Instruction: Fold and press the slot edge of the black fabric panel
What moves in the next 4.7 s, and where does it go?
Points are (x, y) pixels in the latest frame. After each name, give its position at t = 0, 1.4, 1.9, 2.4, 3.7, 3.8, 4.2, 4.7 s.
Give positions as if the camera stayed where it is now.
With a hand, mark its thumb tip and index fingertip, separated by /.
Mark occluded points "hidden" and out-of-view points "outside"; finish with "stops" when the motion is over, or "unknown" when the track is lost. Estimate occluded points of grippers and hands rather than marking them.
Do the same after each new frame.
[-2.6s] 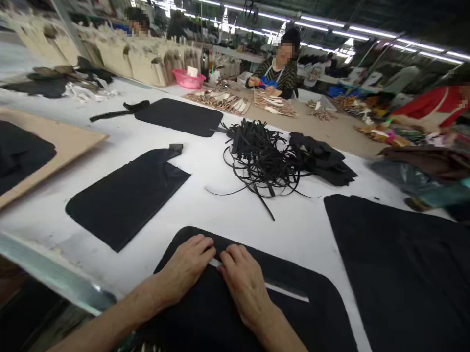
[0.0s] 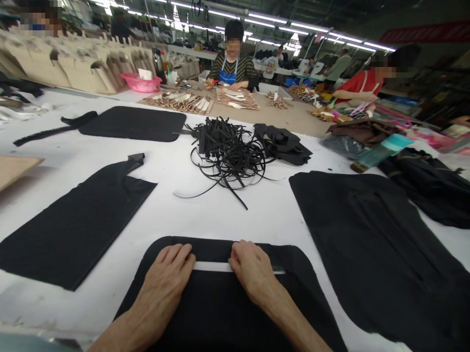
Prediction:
black fabric panel with slot: (224, 305) (227, 298) (234, 298) (231, 299) (225, 297) (224, 297) (228, 305) (227, 308)
left hand: (176, 269)/(196, 258) (236, 281)/(254, 263) (246, 281)/(258, 266) (232, 277)/(250, 265) (255, 275)/(272, 261) (249, 274)/(266, 262) (209, 278)/(229, 263) (235, 302)/(241, 275)
right hand: (237, 257)/(235, 262) (270, 263)/(271, 266) (282, 266)/(284, 267) (276, 266)/(280, 269) (284, 262)/(288, 262) (283, 262)/(287, 263) (285, 261)/(289, 264) (273, 260)/(273, 266)

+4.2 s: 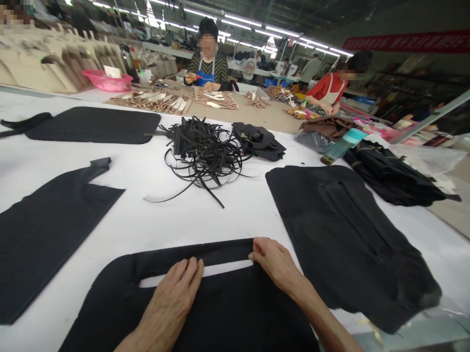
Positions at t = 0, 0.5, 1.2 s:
black fabric panel with slot: (197, 308) (195, 311) (185, 305)
left hand: (177, 284)/(201, 264) (202, 304)/(209, 275) (147, 308)/(164, 282)
right hand: (256, 254)/(259, 256) (242, 254)/(243, 261) (163, 258)/(168, 257)

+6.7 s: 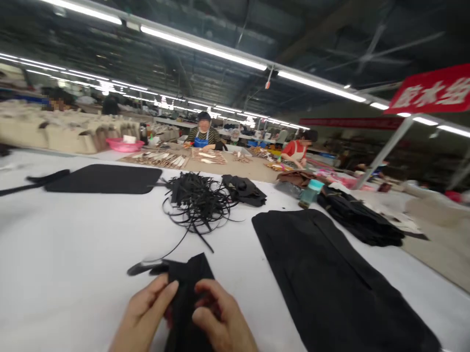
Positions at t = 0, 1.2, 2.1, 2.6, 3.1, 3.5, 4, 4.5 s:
black fabric panel with glossy streak: (187, 308) (179, 339) (185, 293) (187, 304) (189, 317) (181, 322) (183, 343) outside
left hand: (178, 284)/(177, 305) (166, 299)/(175, 284) (177, 293)/(171, 302) unknown
right hand: (195, 319)/(195, 290) (173, 322)/(174, 296) unknown

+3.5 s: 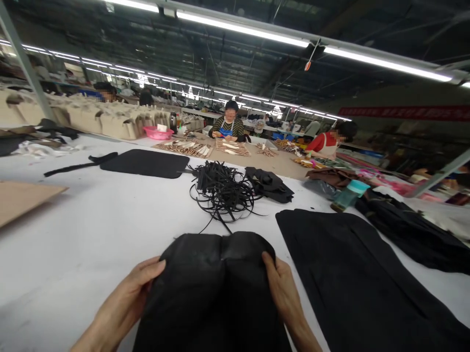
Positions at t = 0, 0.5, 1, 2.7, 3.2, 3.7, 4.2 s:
black fabric panel with glossy streak: (213, 298) (211, 315) (210, 325) outside outside outside (217, 344)
left hand: (164, 261)/(171, 254) (148, 261)/(141, 267) (214, 345)/(221, 285) outside outside outside (139, 340)/(143, 325)
right hand: (267, 251)/(266, 266) (282, 266)/(283, 275) (234, 330)/(231, 289) outside outside unknown

